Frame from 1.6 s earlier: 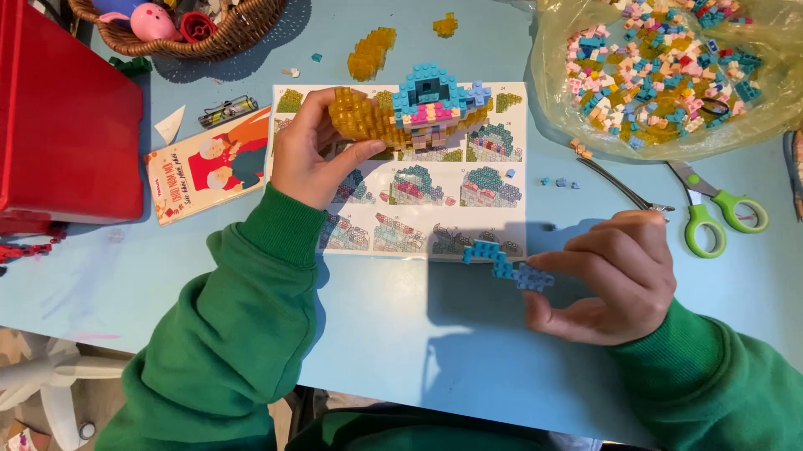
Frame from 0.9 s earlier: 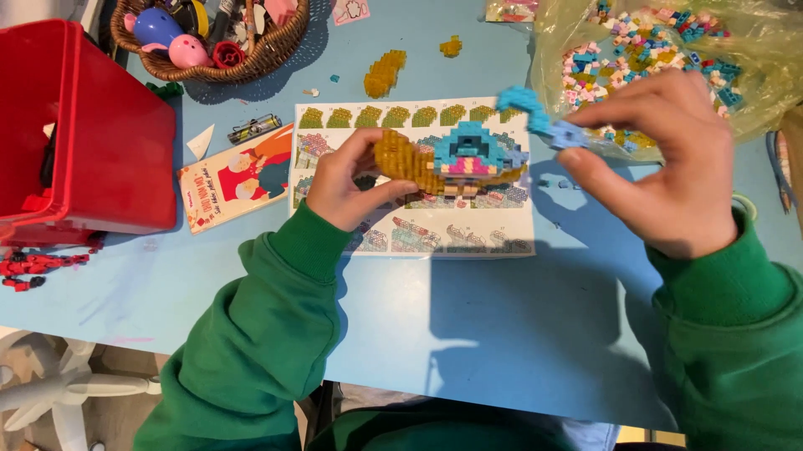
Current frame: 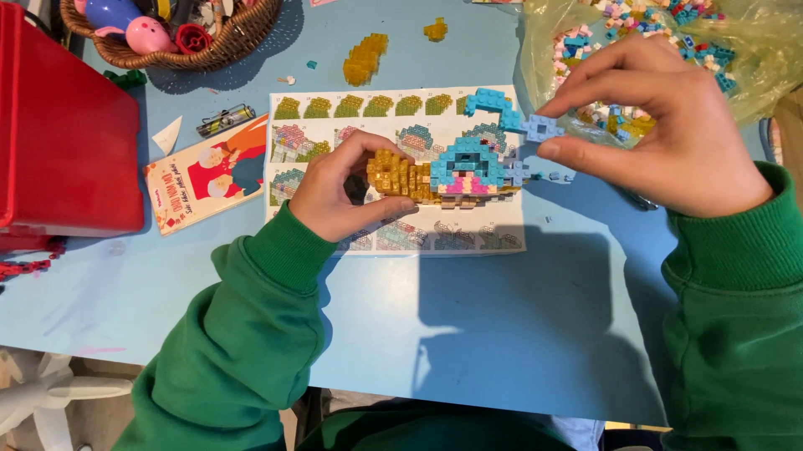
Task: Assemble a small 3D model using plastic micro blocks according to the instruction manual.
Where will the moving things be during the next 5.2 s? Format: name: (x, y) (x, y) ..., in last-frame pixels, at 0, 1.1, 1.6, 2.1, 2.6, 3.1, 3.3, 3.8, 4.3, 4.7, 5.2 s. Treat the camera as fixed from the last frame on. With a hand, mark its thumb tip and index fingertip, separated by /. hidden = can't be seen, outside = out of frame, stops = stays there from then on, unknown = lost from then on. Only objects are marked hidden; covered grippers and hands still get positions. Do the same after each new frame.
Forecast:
micro block figure on a golden crescent moon: (449, 173) (418, 150) (420, 149) (419, 172) (419, 172) (419, 172) (419, 172) (418, 183) (433, 169) (439, 162) (441, 167)
curved teal and light blue block section: (512, 116) (523, 92) (492, 120) (470, 121) (478, 83) (521, 206) (470, 269) (470, 247) stops
left hand: (410, 206)/(398, 157) (383, 178)/(373, 138) (386, 182)/(375, 137) (302, 401)/(457, 224) outside/(490, 286) outside/(563, 402) (425, 214)/(402, 110) (452, 203)/(448, 144) (467, 201)/(464, 148) (465, 199)/(463, 146) (470, 203)/(466, 143)
right hand: (548, 149)/(549, 112) (548, 114)/(567, 82) (520, 143)/(528, 107) (504, 144)/(500, 112) (517, 102)/(515, 82) (553, 226)/(556, 196) (494, 275)/(488, 244) (512, 169)/(501, 175) (534, 172)/(527, 179) (549, 144)/(519, 169) (515, 167)/(512, 183)

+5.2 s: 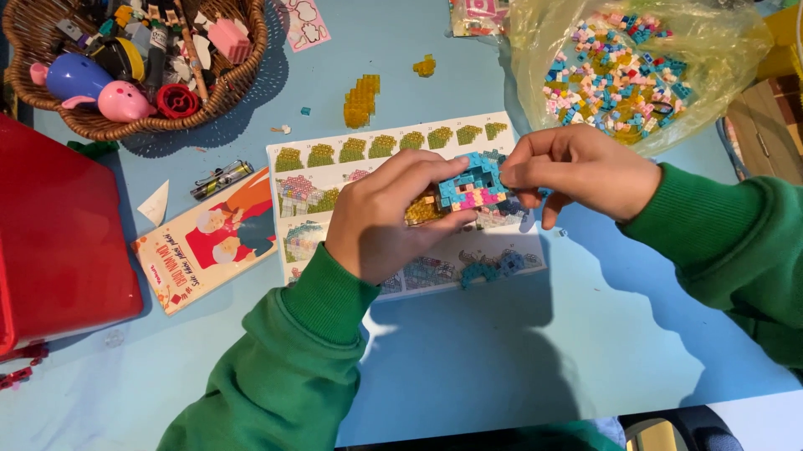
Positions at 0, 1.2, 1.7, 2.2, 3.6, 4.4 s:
micro block figure on a golden crescent moon: (464, 190) (453, 185) (458, 151) (456, 141) (453, 153) (404, 203)
left hand: (475, 216)/(464, 161) (438, 159)/(433, 123) (461, 175)/(447, 134) (458, 163)/(444, 149) (465, 175)/(450, 160) (394, 173)/(388, 148)
right hand: (504, 175)/(502, 190) (507, 109)/(514, 144) (491, 136)/(489, 129) (490, 137)/(483, 133) (493, 131)/(493, 139) (487, 178)/(465, 117)

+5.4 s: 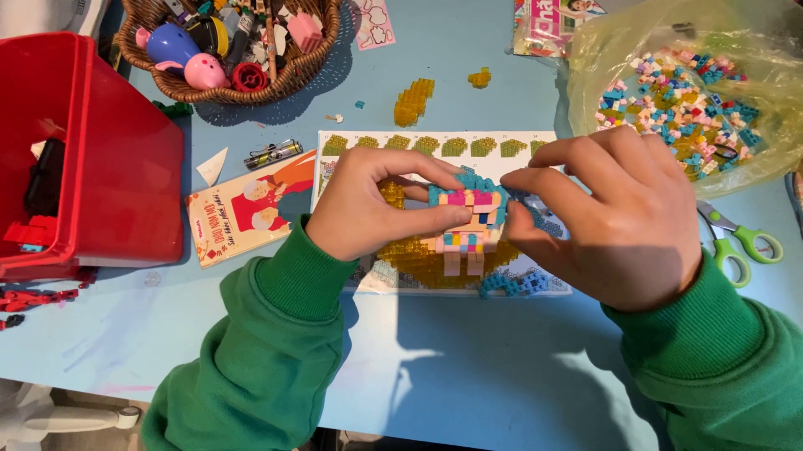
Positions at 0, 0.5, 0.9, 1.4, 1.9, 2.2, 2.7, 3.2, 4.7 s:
micro block figure on a golden crescent moon: (462, 225) (461, 219) (464, 169) (463, 180) (466, 181) (464, 185) stops
green-handled scissors: (731, 238) (731, 238) (729, 232) (748, 264) (538, 271) (532, 252) (523, 247) (534, 248) (536, 229)
left hand: (465, 215)/(459, 189) (461, 194)/(455, 180) (469, 194)/(461, 158) (475, 197)/(471, 147) (478, 190)/(481, 158) (477, 194)/(480, 164) (478, 194)/(483, 169) (478, 199)/(485, 170) (479, 205)/(461, 148)
right hand: (520, 190)/(515, 179) (546, 204)/(549, 143) (714, 264)/(751, 220) (763, 287)/(779, 240) (556, 288)/(520, 258) (542, 267)/(509, 235) (535, 259)/(504, 226) (541, 260)/(507, 227) (536, 243)/(529, 191)

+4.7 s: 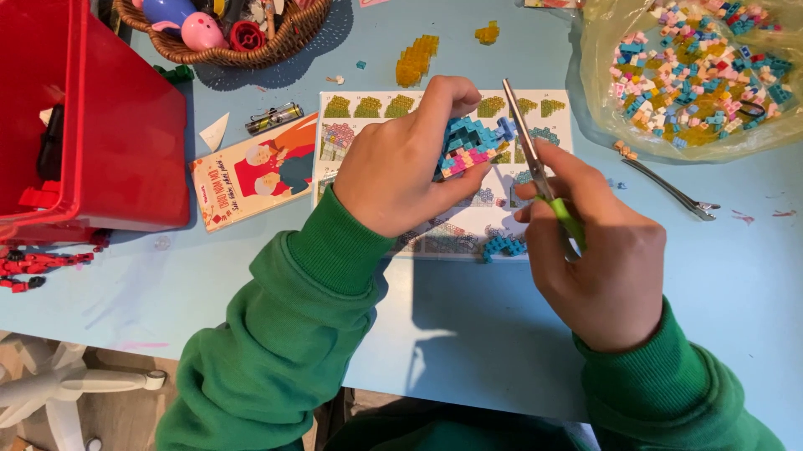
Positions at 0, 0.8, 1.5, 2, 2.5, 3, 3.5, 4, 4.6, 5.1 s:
micro block figure on a golden crescent moon: (472, 145) (469, 146) (469, 147) (475, 141) (467, 142) (428, 145) (409, 146) (410, 136) stops
curved teal and light blue block section: (504, 247) (504, 247) (504, 247) (504, 247) (504, 247) (504, 247) (571, 166) (518, 223) (515, 234) (514, 237)
green-handled scissors: (547, 185) (529, 190) (532, 193) (632, 230) (731, 266) outside stops
left hand: (487, 164)/(468, 100) (485, 165)/(466, 99) (486, 165)/(465, 103) (484, 150)/(485, 134) (481, 153)/(481, 119) (427, 173)/(398, 83) (409, 167)/(390, 105) (410, 149)/(392, 108) (488, 250)/(498, 212) (479, 245)/(480, 216)
right hand: (548, 204)/(542, 147) (541, 205)/(530, 152) (543, 209)/(530, 156) (799, 299)/(802, 266) (720, 269)/(756, 224) (532, 242)/(520, 218) (596, 190)/(612, 169) (544, 239)/(549, 217) (540, 248)/(541, 220) (634, 186)/(634, 172)

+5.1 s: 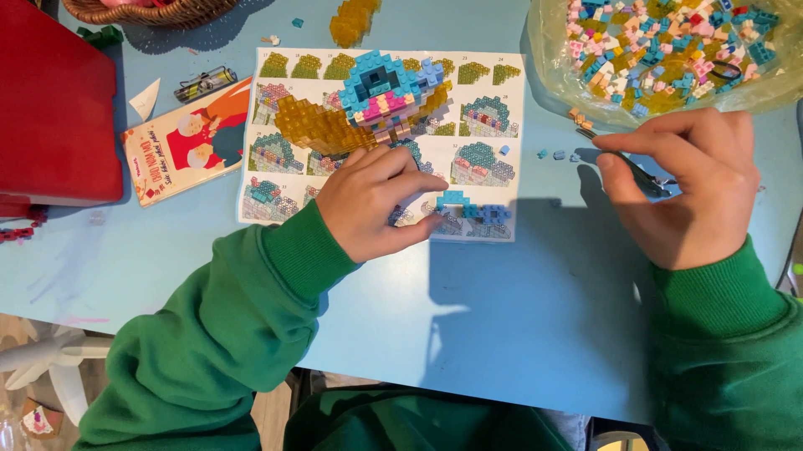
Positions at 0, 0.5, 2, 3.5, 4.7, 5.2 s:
right hand: (605, 155)/(605, 140) (576, 172)/(572, 162) (575, 172)/(572, 161) (572, 175)/(565, 165) (711, 26)/(705, 5) (718, 33)/(703, 13)

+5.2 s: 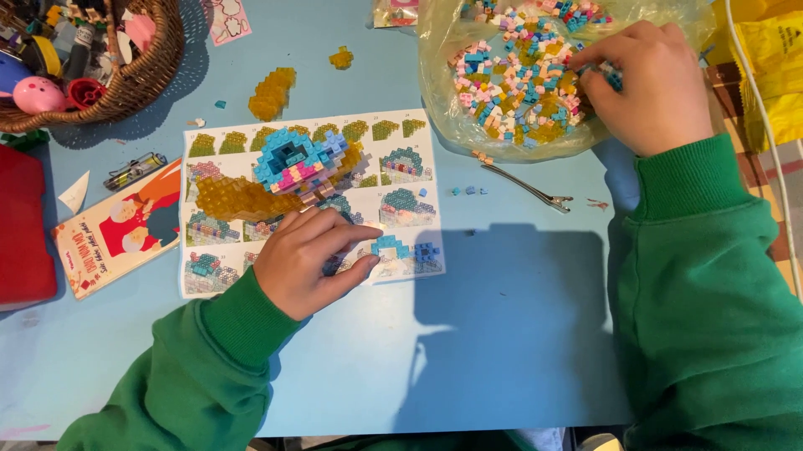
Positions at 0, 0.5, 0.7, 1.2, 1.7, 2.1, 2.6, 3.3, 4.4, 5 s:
curved teal and light blue block section: (404, 249) (404, 249) (404, 249) (404, 249) (404, 249) (404, 249) (414, 259) (424, 258) stops
small teal micro block: hidden hidden hidden hidden (435, 196) (412, 285) (402, 276) (405, 275) hidden hidden
left hand: (373, 260)/(378, 235) (371, 259)/(376, 236) (372, 262)/(376, 237) (369, 263)/(373, 238) (377, 265)/(381, 247) (409, 288)/(407, 274) (394, 275)/(399, 267) (433, 285)/(380, 277) (402, 262)/(395, 259) (401, 260)/(394, 258)
right hand: (588, 75)/(574, 60) (482, 49)/(481, 40) (481, 45)/(490, 47) (479, 52)/(478, 43) (451, 195)/(440, 183) (430, 283)/(437, 273) (447, 258)/(441, 248) (436, 270)/(437, 248) stops

